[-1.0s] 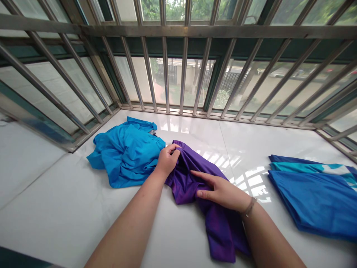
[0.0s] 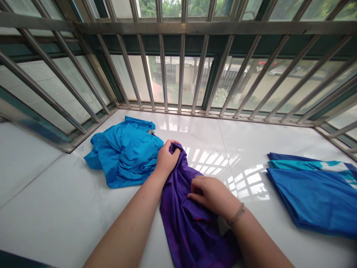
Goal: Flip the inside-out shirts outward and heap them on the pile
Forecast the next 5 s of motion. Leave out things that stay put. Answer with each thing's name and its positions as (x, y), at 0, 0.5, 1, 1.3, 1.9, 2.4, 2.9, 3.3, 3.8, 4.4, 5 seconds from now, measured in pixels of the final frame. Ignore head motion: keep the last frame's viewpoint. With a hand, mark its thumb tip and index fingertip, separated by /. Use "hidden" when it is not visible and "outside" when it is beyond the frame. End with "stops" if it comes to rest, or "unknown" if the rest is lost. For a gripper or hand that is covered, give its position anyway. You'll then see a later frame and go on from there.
purple shirt with pink trim: (190, 212) (186, 212) (187, 214) (187, 213) (190, 207) (194, 201) (193, 201) (195, 200) (193, 197) (209, 204) (143, 132)
left hand: (177, 148)/(178, 144) (173, 145)/(175, 143) (173, 146)/(175, 144) (173, 146)/(175, 144) (176, 144)/(172, 141) (176, 142)/(174, 143) (183, 150)/(182, 148) (188, 156)/(187, 159) unknown
right hand: (188, 197)/(193, 193) (187, 203)/(191, 190) (182, 203)/(179, 184) (182, 198)/(177, 186) (197, 171)/(200, 159) (234, 154)/(233, 155) (200, 172)/(201, 168) (243, 152)/(247, 154) (199, 174)/(200, 163) (232, 163)/(221, 164) (265, 161)/(243, 156)

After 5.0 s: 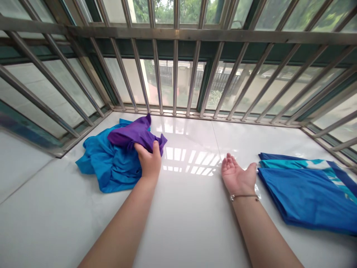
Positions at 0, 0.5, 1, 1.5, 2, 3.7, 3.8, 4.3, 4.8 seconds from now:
purple shirt with pink trim: (137, 136) (145, 135) (134, 136) (139, 138) stops
royal blue shirt with white lettering: (307, 199) (307, 197) (307, 196) (234, 182) (195, 178) (205, 191) (207, 189) (214, 168) (206, 169)
left hand: (153, 141)/(140, 137) (175, 150)/(175, 148) (146, 141)/(135, 136) (163, 146)/(164, 144) (189, 166)/(188, 159) (194, 175)/(190, 169) (190, 164)/(189, 166) (147, 138)/(151, 146) (187, 165)/(189, 165)
right hand: (256, 161)/(235, 156) (259, 168)/(259, 164) (267, 160)/(264, 167) (198, 194)/(211, 215) (215, 159)/(220, 154) (225, 153)/(221, 150) (233, 149)/(228, 148) (276, 160)/(276, 161) (209, 165)/(207, 161)

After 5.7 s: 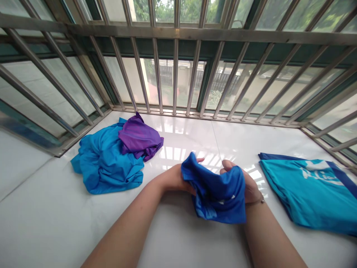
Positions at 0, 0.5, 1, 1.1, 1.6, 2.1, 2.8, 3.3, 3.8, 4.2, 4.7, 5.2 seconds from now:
royal blue shirt with white lettering: (216, 191) (207, 194) (113, 146) (113, 145) (108, 148) (106, 150) stops
turquoise shirt with white print: (310, 192) (310, 192) (310, 192) (310, 192) (311, 193) (257, 178) (196, 164) (196, 170) (204, 203) (203, 188) (210, 174) (204, 186)
left hand: (198, 195)/(202, 163) (198, 182)/(195, 176) (151, 141)/(146, 137) (157, 142)/(153, 138) (150, 140)/(145, 135) (166, 143)/(169, 144) (160, 144)/(160, 142) (178, 153)/(177, 146) (185, 163)/(183, 161) (170, 153)/(170, 151) (166, 151)/(166, 149) (168, 146)/(168, 150)
right hand: (229, 163)/(227, 170) (211, 160)/(210, 160) (264, 155)/(255, 148) (269, 157)/(257, 149) (266, 160)/(258, 151) (208, 172)/(201, 168) (200, 173)/(201, 161) (211, 163)/(213, 174) (207, 167)/(206, 169) (220, 161)/(219, 162) (187, 194)/(188, 185) (225, 165)/(223, 172)

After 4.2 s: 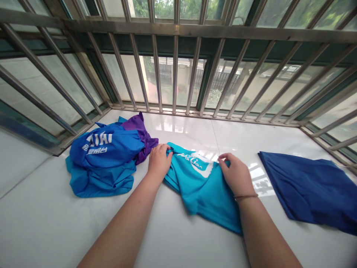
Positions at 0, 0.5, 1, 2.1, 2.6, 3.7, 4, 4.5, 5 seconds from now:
turquoise shirt with white print: (204, 186) (211, 173) (205, 184) (205, 181) (203, 191) (141, 135) (151, 135) (133, 133) (149, 138)
navy polo shirt: (313, 190) (313, 190) (313, 190) (313, 190) (313, 190) (317, 190) (314, 188) (261, 174) (242, 170)
left hand: (170, 152)/(170, 149) (166, 149)/(166, 147) (168, 144)/(169, 148) (172, 151)/(178, 152) (181, 153)/(180, 147) (164, 145)/(162, 138) (169, 150)/(169, 151) (147, 141)/(125, 136) (177, 152)/(177, 149)
right hand: (221, 160)/(219, 160) (187, 193)/(189, 184) (225, 164)/(224, 170) (235, 199)/(216, 210) (206, 166)/(206, 170) (283, 164)/(278, 160) (256, 158)/(260, 154) (211, 194)/(196, 186) (215, 180)/(198, 181)

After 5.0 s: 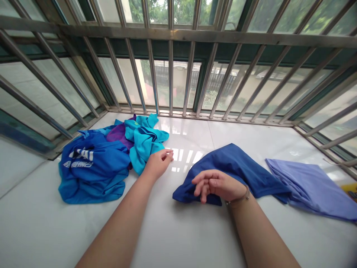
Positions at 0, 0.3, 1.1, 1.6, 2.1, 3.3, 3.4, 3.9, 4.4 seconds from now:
turquoise shirt with white print: (145, 140) (133, 134) (128, 141) stops
navy polo shirt: (234, 170) (239, 170) (226, 172) (210, 167) (196, 182) (196, 161) (201, 161) (196, 168) (201, 177)
left hand: (173, 153)/(173, 151) (146, 142)/(129, 136) (194, 189)/(198, 183) (149, 143)/(152, 143) (151, 139)/(156, 141) (148, 141)/(147, 140) (140, 141)/(141, 140) (150, 137)/(154, 151) (137, 137)/(146, 153)
right hand: (209, 181)/(193, 182) (220, 160)/(205, 157) (226, 152)/(227, 149) (197, 183)/(196, 161) (220, 170)/(213, 173) (235, 149)/(236, 151) (248, 152)/(250, 154) (232, 152)/(235, 147) (247, 188)/(226, 192)

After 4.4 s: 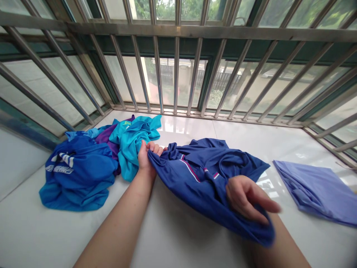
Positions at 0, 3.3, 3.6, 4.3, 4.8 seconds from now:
navy polo shirt: (209, 179) (132, 141) stops
lavender shirt: (316, 192) (323, 190) (294, 174) (200, 163) (207, 195)
left hand: (143, 136)/(151, 151) (162, 141)/(166, 147) (164, 143)/(168, 148) (175, 159)/(184, 149) (187, 161)/(178, 174)
right hand: (258, 192)/(234, 194) (303, 176)/(300, 167) (251, 156)/(250, 153) (217, 164)/(211, 154) (228, 182)/(223, 186)

